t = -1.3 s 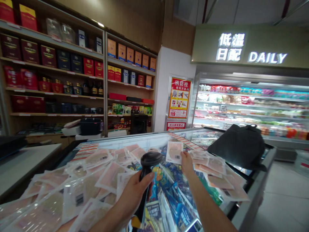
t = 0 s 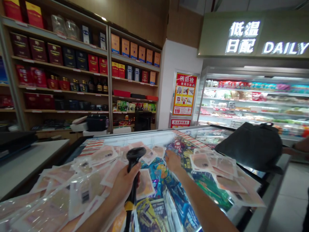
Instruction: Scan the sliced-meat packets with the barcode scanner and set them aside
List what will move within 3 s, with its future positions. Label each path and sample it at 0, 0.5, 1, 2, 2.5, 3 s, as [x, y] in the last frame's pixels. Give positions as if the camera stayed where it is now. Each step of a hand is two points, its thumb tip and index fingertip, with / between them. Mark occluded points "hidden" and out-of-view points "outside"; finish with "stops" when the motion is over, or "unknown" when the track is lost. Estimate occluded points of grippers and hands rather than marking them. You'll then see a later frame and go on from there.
black and yellow barcode scanner: [133, 169] [140, 175] [143, 174] [153, 176] [150, 176] [149, 175]
sliced-meat packet: [159, 151] [164, 156] [170, 159] [177, 153] [193, 152] [203, 161]
left hand: [142, 162]/[138, 174] [150, 168]/[145, 178] [152, 169]/[148, 181] [161, 177]/[158, 189] [158, 174]/[156, 188] [158, 175]/[155, 189]
right hand: [167, 156]/[166, 151] [169, 161]/[169, 164] [171, 163]/[176, 158] [181, 156]/[181, 155] [198, 153]/[197, 152] [199, 163]/[196, 157]

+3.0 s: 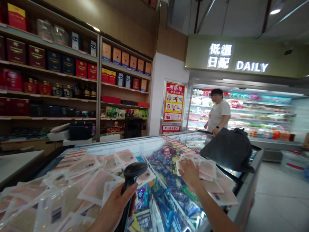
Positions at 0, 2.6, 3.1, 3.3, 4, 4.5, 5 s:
black and yellow barcode scanner: [130, 184] [147, 200] [142, 194] [142, 191] [135, 187] [40, 211] outside
sliced-meat packet: [146, 177] hidden [180, 156] [189, 160] stops
left hand: [139, 182]/[136, 198] [155, 202]/[151, 214] [149, 194]/[145, 214] [148, 195]/[144, 214] [142, 186]/[140, 201] [61, 197]/[60, 213] [53, 217]/outside

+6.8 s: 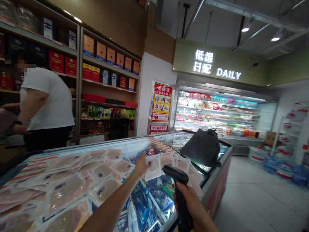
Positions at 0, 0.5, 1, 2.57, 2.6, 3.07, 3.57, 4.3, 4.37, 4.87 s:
black and yellow barcode scanner: [180, 188] [205, 188] [218, 191] [164, 184] [164, 184] [174, 178] [190, 174] [191, 176] [189, 177] [173, 181]
sliced-meat packet: [153, 167] [156, 167] [165, 163] hidden hidden hidden hidden hidden hidden hidden
sliced-meat packet: [123, 168] [123, 168] [123, 168] [137, 156] [138, 156] [143, 160] [156, 161] [158, 158] [156, 157] [153, 159]
left hand: [149, 166]/[148, 153] [153, 161]/[149, 155] [170, 171]/[165, 162] [136, 153]/[134, 150] [136, 153]/[135, 150] [140, 156]/[138, 153] [155, 162]/[152, 155] [160, 169]/[161, 159] [159, 169]/[160, 159] [112, 177]/[109, 177]
right hand: [176, 181]/[174, 190] [201, 179]/[198, 183] [214, 183]/[212, 193] [160, 176]/[160, 185] [161, 176]/[160, 185] [170, 170]/[170, 178] [185, 166]/[186, 172] [187, 167]/[187, 173] [186, 168]/[185, 172] [169, 173]/[169, 178]

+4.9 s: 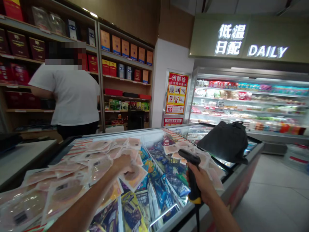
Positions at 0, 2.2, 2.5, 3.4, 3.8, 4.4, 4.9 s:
black and yellow barcode scanner: [192, 171] [198, 156] [200, 159] [178, 168] [180, 168] [181, 171] [195, 166]
sliced-meat packet: hidden [128, 153] [128, 153] [138, 145] [143, 141] [152, 144] [160, 146]
right hand: [188, 163]/[187, 168] [195, 148]/[195, 154] [196, 151]/[196, 157] [174, 159]/[175, 168] [177, 158]/[176, 165] [178, 160]/[177, 167] [192, 157]/[191, 163]

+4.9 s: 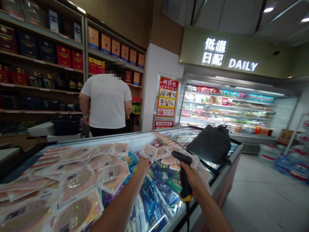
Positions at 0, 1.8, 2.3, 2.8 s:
black and yellow barcode scanner: [184, 172] [185, 178] [184, 179] [184, 176]
sliced-meat packet: [149, 152] [159, 159] stops

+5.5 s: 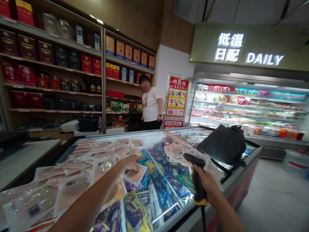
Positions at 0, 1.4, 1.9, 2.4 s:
black and yellow barcode scanner: [197, 175] [191, 176] [210, 172] [211, 172]
sliced-meat packet: [135, 173] [165, 147] hidden hidden
left hand: [141, 158]/[141, 158] [159, 143]/[158, 142] unknown
right hand: [193, 165]/[193, 171] [188, 164]/[187, 171] [206, 162]/[205, 168] [207, 163]/[206, 169]

